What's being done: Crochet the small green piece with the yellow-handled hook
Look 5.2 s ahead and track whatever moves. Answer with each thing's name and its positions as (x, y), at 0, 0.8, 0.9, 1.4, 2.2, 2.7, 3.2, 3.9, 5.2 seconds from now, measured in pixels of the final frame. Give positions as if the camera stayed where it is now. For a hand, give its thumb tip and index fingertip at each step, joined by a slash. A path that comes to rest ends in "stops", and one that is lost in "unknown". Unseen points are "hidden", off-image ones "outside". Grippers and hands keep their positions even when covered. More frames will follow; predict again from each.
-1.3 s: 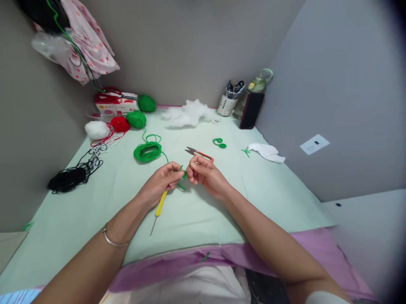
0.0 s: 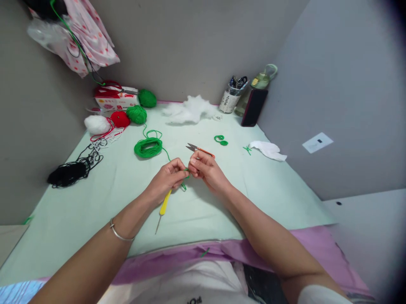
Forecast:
left hand: (192, 174)/(182, 174) (185, 170)/(185, 172) (185, 167)/(185, 174) (186, 166)/(179, 169) (189, 170)/(182, 168) (188, 168)/(182, 169) stops
right hand: (188, 158)/(194, 164) (188, 159)/(191, 164) (186, 162)/(189, 167) (186, 168)/(182, 173) (184, 166)/(184, 169) (186, 165)/(184, 168) (185, 169)/(184, 171) (185, 168)/(180, 166) (186, 167)/(186, 169)

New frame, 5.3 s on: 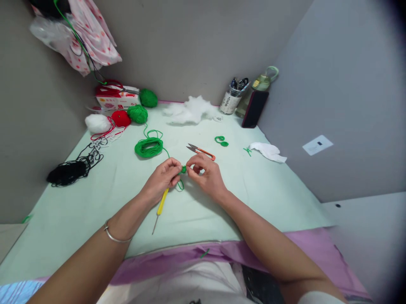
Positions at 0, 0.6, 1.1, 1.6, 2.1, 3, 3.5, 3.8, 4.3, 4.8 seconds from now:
yellow-handled crochet hook: (163, 201) (166, 202) (165, 202) (163, 200) (161, 197) (169, 201) (222, 187) (254, 200) (235, 221) (233, 214)
small green crochet piece: (184, 170) (184, 170) (186, 172) (181, 170) (177, 166) (176, 167) (193, 194) (207, 196) (210, 203) (208, 212)
orange thread snips: (202, 152) (202, 152) (202, 152) (200, 151) (195, 160) (195, 164) stops
left hand: (187, 167)/(180, 169) (186, 169)/(181, 168) (192, 171)/(183, 170) (186, 166)/(178, 167) (180, 162)/(173, 163) (179, 164)/(175, 161) (191, 184)/(201, 181) (203, 198)/(203, 184) (201, 198)/(210, 190) (218, 217)/(206, 199)
right hand: (188, 168)/(186, 171) (186, 169)/(185, 172) (190, 168)/(189, 173) (199, 159)/(196, 153) (194, 155)/(191, 166) (170, 193)/(166, 197) (215, 186)/(206, 185) (237, 194)/(227, 191) (223, 210)/(211, 213) (213, 208)/(216, 208)

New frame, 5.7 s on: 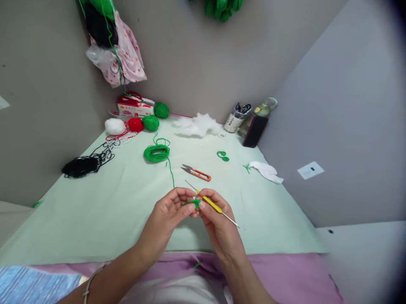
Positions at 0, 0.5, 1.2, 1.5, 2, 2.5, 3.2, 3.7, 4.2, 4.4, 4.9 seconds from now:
yellow-handled crochet hook: (210, 203) (235, 211) (236, 220) (226, 226) (218, 213) (212, 203) (217, 208) (305, 202) (242, 204) (230, 210) (229, 211)
small green crochet piece: (196, 203) (195, 205) (195, 206) (201, 210) (197, 201) (195, 200) (199, 199) (305, 204) (221, 199) (208, 204) (213, 195)
loose coil of green yarn: (157, 153) (157, 153) (157, 153) (157, 153) (157, 153) (157, 153) (157, 153) (152, 159) (105, 180) stops
left hand: (199, 203)/(196, 198) (198, 196)/(194, 202) (200, 199)/(194, 205) (205, 203)/(198, 201) (204, 204)/(196, 198) (199, 200)/(193, 196) (198, 199)/(196, 191) (96, 146)/(102, 147) (154, 188)/(168, 164) (175, 152)/(202, 153) (213, 195)/(212, 183)
right hand: (199, 201)/(201, 197) (230, 205)/(217, 202) (226, 212)/(215, 207) (208, 215)/(204, 212) (200, 204)/(204, 204) (199, 198)/(202, 197) (199, 200)/(204, 200) (307, 203)/(312, 200) (223, 196)/(230, 198) (209, 201)/(216, 202) (213, 197)/(215, 198)

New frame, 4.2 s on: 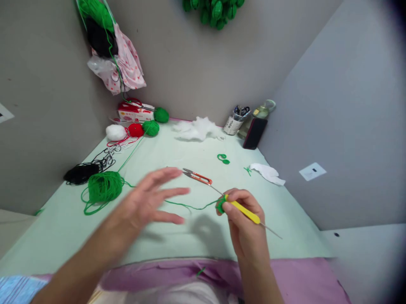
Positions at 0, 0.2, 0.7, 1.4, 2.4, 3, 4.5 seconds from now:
yellow-handled crochet hook: (242, 209) (230, 216) (230, 216) (241, 203) (236, 209) (241, 200) (235, 226)
small green crochet piece: (221, 204) (208, 210) (213, 201) (206, 202) (206, 210) stops
left hand: (154, 196)/(168, 171) (174, 159)/(201, 159) (213, 201)/(212, 188) (212, 202)/(207, 182) (211, 211)/(198, 177) (211, 205)/(204, 184) (211, 201)/(211, 190)
right hand: (223, 202)/(230, 203) (210, 208)/(217, 208) (214, 203)/(216, 204) (233, 197)/(221, 196) (218, 203)/(214, 204) (229, 198)/(222, 203) (218, 212)/(210, 205)

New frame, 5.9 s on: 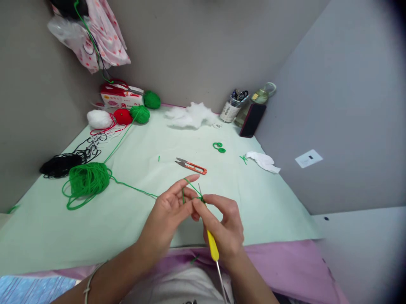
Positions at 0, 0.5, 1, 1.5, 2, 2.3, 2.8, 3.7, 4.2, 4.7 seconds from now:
yellow-handled crochet hook: (211, 236) (226, 222) (238, 198) (242, 192) (244, 208) (235, 211) (236, 199) (241, 215) (226, 223) (237, 191)
left hand: (206, 197)/(201, 177) (209, 197)/(205, 178) (204, 194)/(205, 181) (203, 195)/(204, 185) (200, 192)/(202, 180) (206, 196)/(203, 177) (205, 195)/(204, 181) stops
right hand: (205, 211)/(192, 205) (210, 203)/(199, 198) (218, 194)/(209, 194) (227, 190)/(216, 195) (220, 198)/(209, 197) (209, 202)/(200, 196) (215, 193)/(207, 194) (216, 203)/(206, 199) (211, 204)/(201, 197) (224, 189)/(213, 194)

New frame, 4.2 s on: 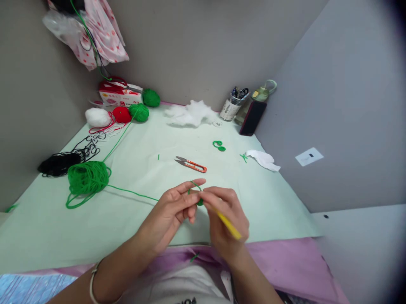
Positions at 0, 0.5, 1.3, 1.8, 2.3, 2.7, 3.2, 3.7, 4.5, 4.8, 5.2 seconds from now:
yellow-handled crochet hook: (226, 221) (238, 189) (246, 200) (245, 194) (239, 189) (246, 214) (248, 202) (244, 203) (220, 227) (244, 197) (222, 218)
small green crochet piece: (200, 201) (202, 199) (197, 196) (195, 192) (199, 200) (200, 198) (197, 197) (198, 195) (198, 196) (197, 195) (197, 201)
left hand: (203, 191)/(205, 180) (203, 192)/(204, 182) (200, 189)/(201, 177) (200, 188)/(202, 179) (201, 194)/(203, 183) (200, 195)/(199, 179) (200, 192)/(202, 182) (202, 191)/(205, 182) (204, 195)/(198, 175) (201, 191)/(201, 179) (203, 190)/(205, 183)
right hand: (211, 202)/(201, 195) (225, 187)/(213, 192) (224, 194)/(212, 196) (224, 191)/(213, 191) (226, 187)/(214, 193) (220, 205)/(211, 203) (226, 196)/(215, 196) (221, 196)/(211, 193) (205, 208)/(193, 201) (224, 192)/(214, 194) (208, 200)/(199, 195)

